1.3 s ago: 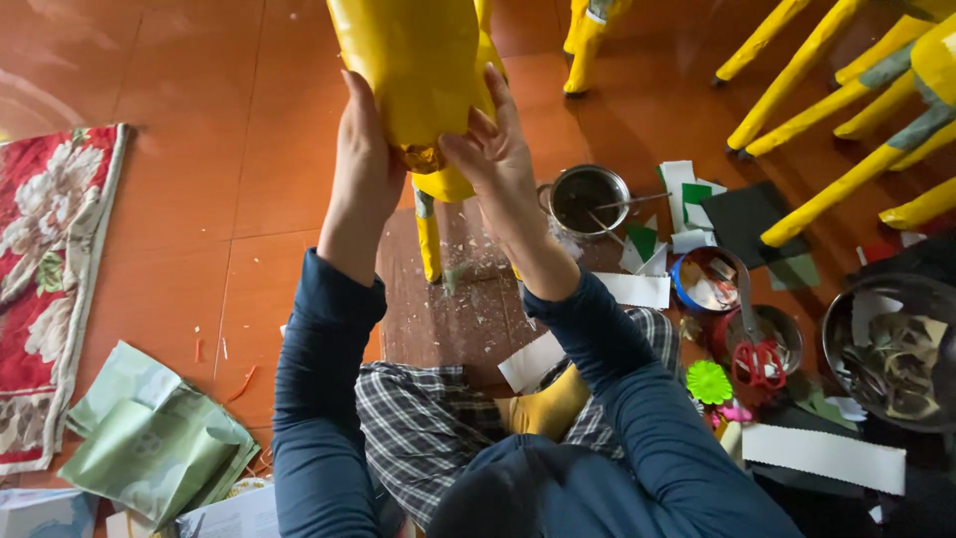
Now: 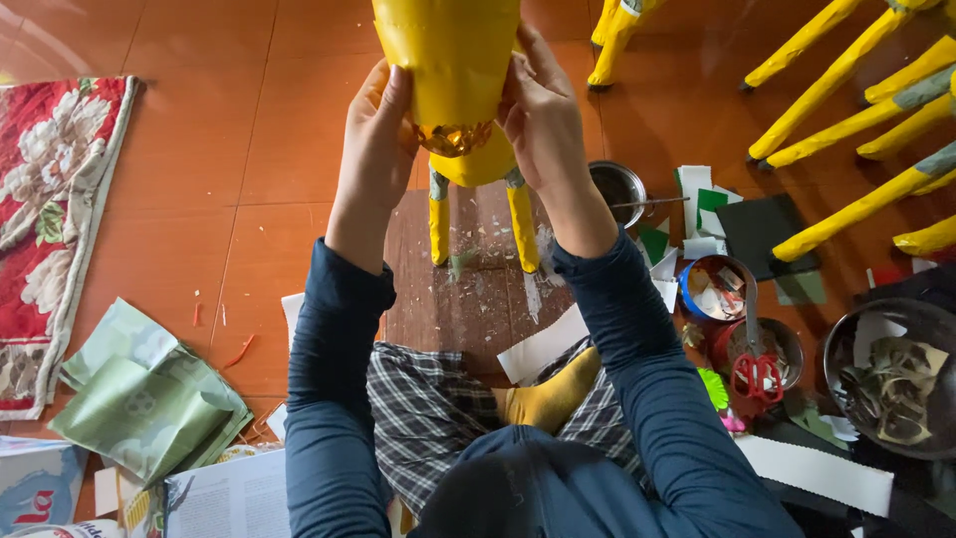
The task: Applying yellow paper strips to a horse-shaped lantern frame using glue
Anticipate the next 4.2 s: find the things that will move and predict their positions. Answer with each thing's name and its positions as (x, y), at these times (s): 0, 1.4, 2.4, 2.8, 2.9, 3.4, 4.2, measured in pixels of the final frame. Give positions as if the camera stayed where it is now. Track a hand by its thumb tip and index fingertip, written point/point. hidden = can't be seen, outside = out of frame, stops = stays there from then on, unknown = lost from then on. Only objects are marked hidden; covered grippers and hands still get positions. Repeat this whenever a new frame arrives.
yellow paper horse lantern: (456, 97) (446, 102) (445, 99) (460, 104) (459, 98) (458, 68) (449, 138)
left hand: (399, 75)/(428, 60) (353, 25)/outside (339, 27)/(425, 19) (343, 10)/(412, 15) (350, 14)/(407, 16) (366, 86)/(402, 55) (482, 283)/(500, 273)
right hand: (515, 67)/(508, 14) (467, 119)/(518, 35) (474, 113)/(496, 46) (474, 116)/(496, 46) (475, 117)/(491, 47) (506, 89)/(474, 74) (608, 315)/(598, 304)

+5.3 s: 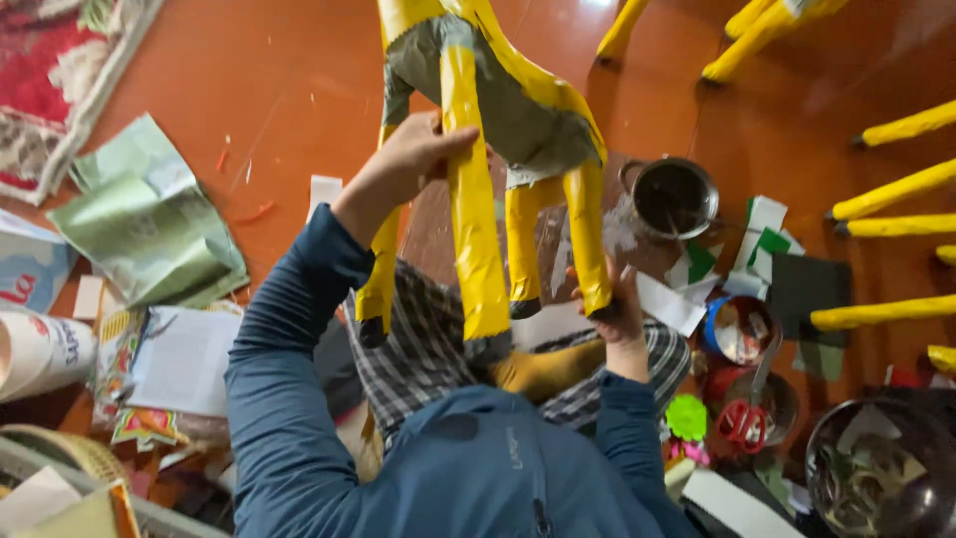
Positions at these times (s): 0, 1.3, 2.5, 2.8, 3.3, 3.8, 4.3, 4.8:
yellow paper horse lantern: (485, 127) (543, 228) (538, 230) stops
left hand: (477, 132)/(473, 132) (382, 236)/(382, 224) (352, 163)/(348, 156) (358, 160)/(361, 142) (357, 154)/(357, 155) (358, 170)/(345, 148) (354, 163)/(349, 164) (355, 168)/(346, 146)
right hand: (641, 265)/(601, 243) (773, 235)/(730, 225) (766, 251)/(725, 241) (769, 252)/(730, 243) stops

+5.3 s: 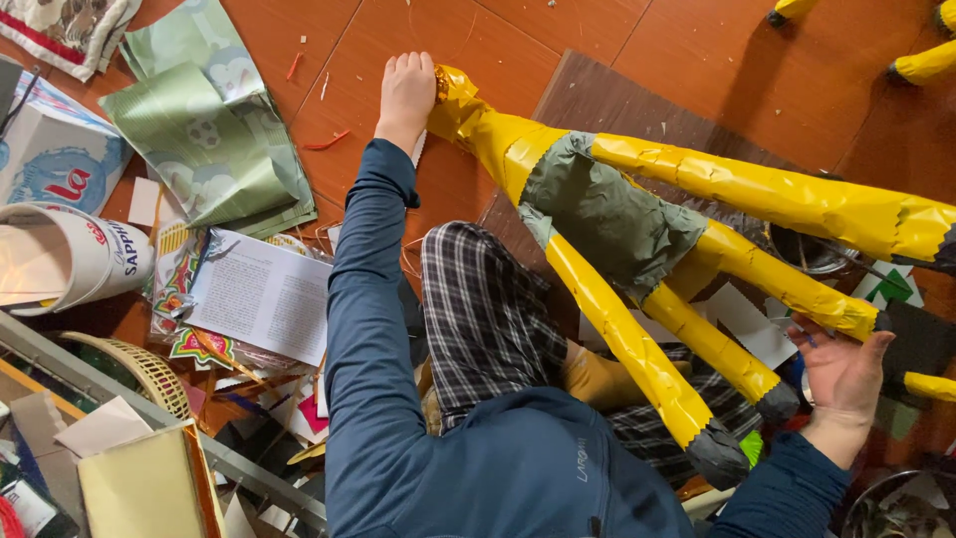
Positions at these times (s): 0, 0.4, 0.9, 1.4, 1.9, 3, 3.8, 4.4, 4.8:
yellow paper horse lantern: (612, 218) (613, 219) (613, 212) (605, 195) (607, 178) (592, 209) stops
left hand: (427, 70)/(423, 55) (435, 68)/(434, 43) (428, 73)/(416, 20) (526, 270)/(576, 212) (553, 238)/(572, 189) (394, 77)/(390, 65) (392, 69)/(389, 69) (383, 75)/(382, 67) (382, 80)/(379, 82)
right hand: (894, 336)/(836, 294) (891, 340)/(833, 296) (891, 337)/(834, 294) (865, 313)/(843, 265) (854, 293)/(819, 260) (855, 326)/(830, 285) stops

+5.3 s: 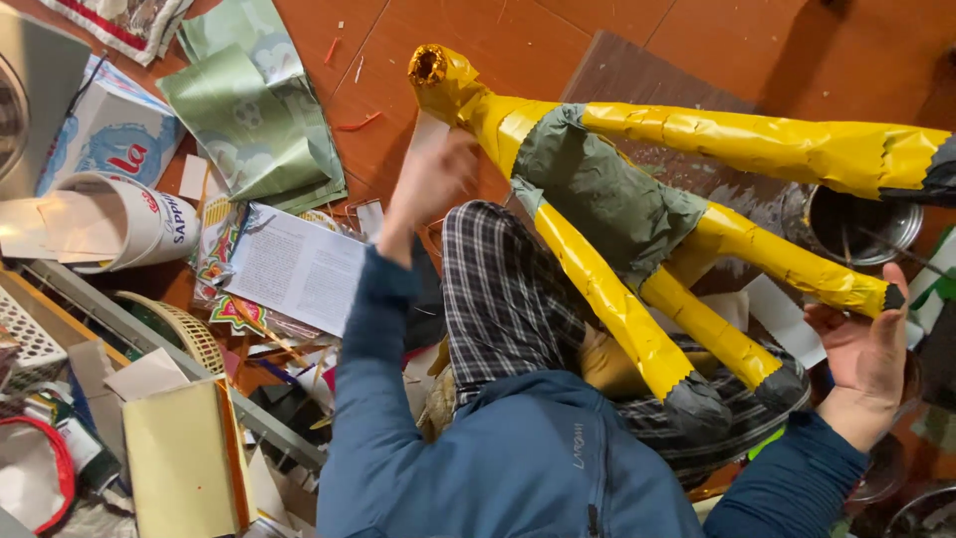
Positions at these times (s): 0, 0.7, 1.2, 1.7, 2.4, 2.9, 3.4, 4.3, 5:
yellow paper horse lantern: (609, 194) (508, 65) (535, 26) stops
yellow paper strip with white back: (784, 318) (784, 318) (784, 318) (745, 304) (605, 337) (615, 275) (597, 253) (589, 255) (602, 232)
thin glue brush stick: hidden hidden hidden hidden (907, 327) (907, 327) (832, 285) (626, 246) (630, 304)
left hand: (467, 161)/(472, 142) (453, 210)/(451, 192) (555, 324)/(559, 318) (571, 326)/(570, 319) (580, 313)/(615, 272) (564, 276)/(582, 270) (566, 254)/(562, 254) (571, 266)/(569, 266) (578, 252)/(571, 247)
right hand: (898, 319)/(886, 262) (616, 188)/(642, 153) (611, 251)/(617, 238) (722, 290)/(732, 279) (593, 291)/(588, 295) (735, 275)/(736, 281) (733, 300)/(749, 286) (612, 304)/(612, 280) (608, 357)/(608, 341)

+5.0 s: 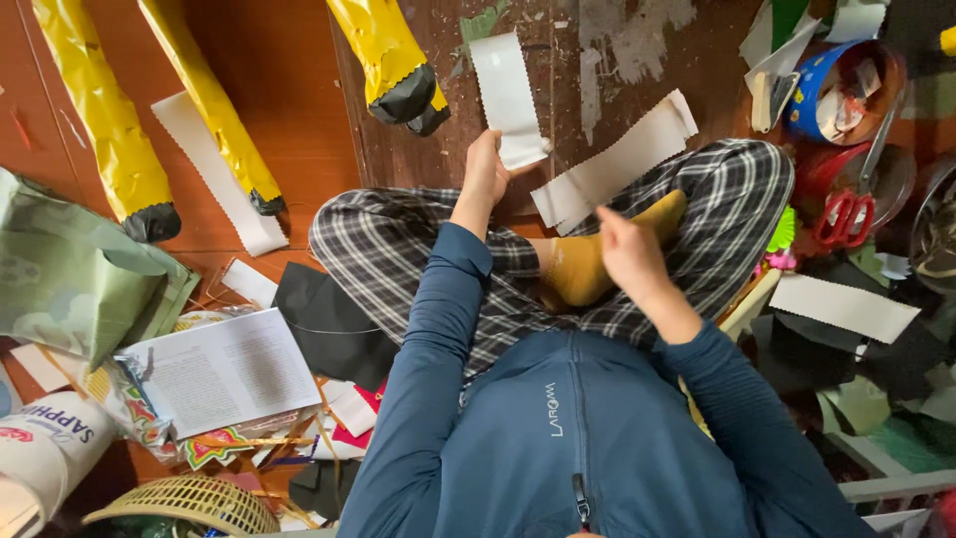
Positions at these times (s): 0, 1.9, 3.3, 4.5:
yellow paper horse lantern: (209, 45) (209, 45) (209, 45) outside
yellow paper strip with white back: (508, 99) (529, 112) (533, 115) (586, 196)
thin glue brush stick: (575, 185) hidden (933, 5) (933, 5)
left hand: (505, 132)/(498, 127) (504, 120)/(519, 110) (513, 107)/(522, 90) outside

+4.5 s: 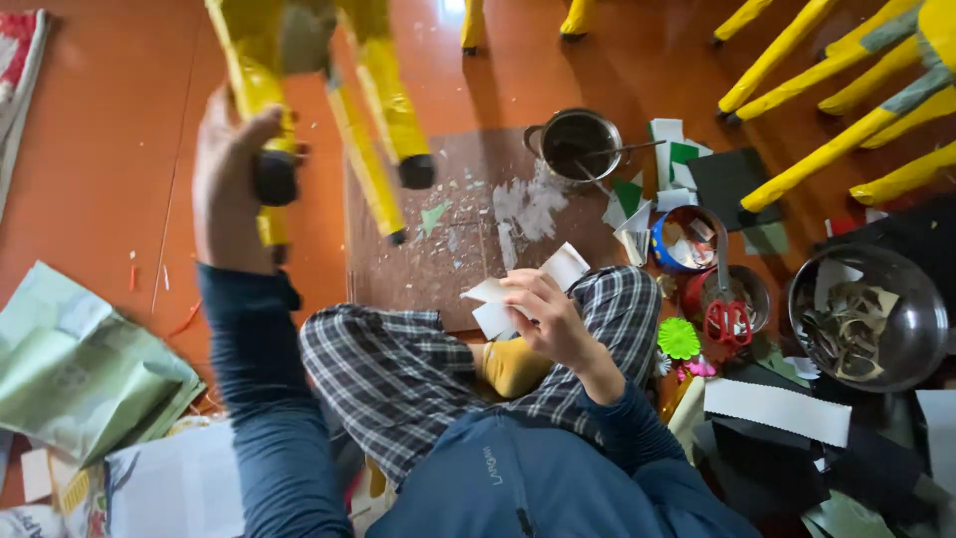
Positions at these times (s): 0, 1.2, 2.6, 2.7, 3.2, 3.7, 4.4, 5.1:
yellow paper horse lantern: (306, 52) (454, 132) (467, 130) (477, 141) (479, 149) (485, 153) (490, 162) (479, 142)
yellow paper strip with white back: (493, 293) (466, 163) (480, 174) (480, 174) (489, 200) (490, 197) (493, 206) (487, 187)
left hand: (272, 121)/(256, 79) (449, 274)/(411, 228) (401, 151)/(374, 123) (394, 159)/(413, 160) (402, 159)/(441, 177) (404, 165)/(444, 184) (402, 189)/(421, 190) (474, 176)/(474, 133)
right hand: (507, 310)/(504, 303) (481, 125)/(492, 132) (516, 199)/(501, 176) (506, 298)/(493, 290) (496, 239)/(489, 234) (469, 234)/(490, 208) (490, 250)/(487, 241) (497, 152)/(479, 133)

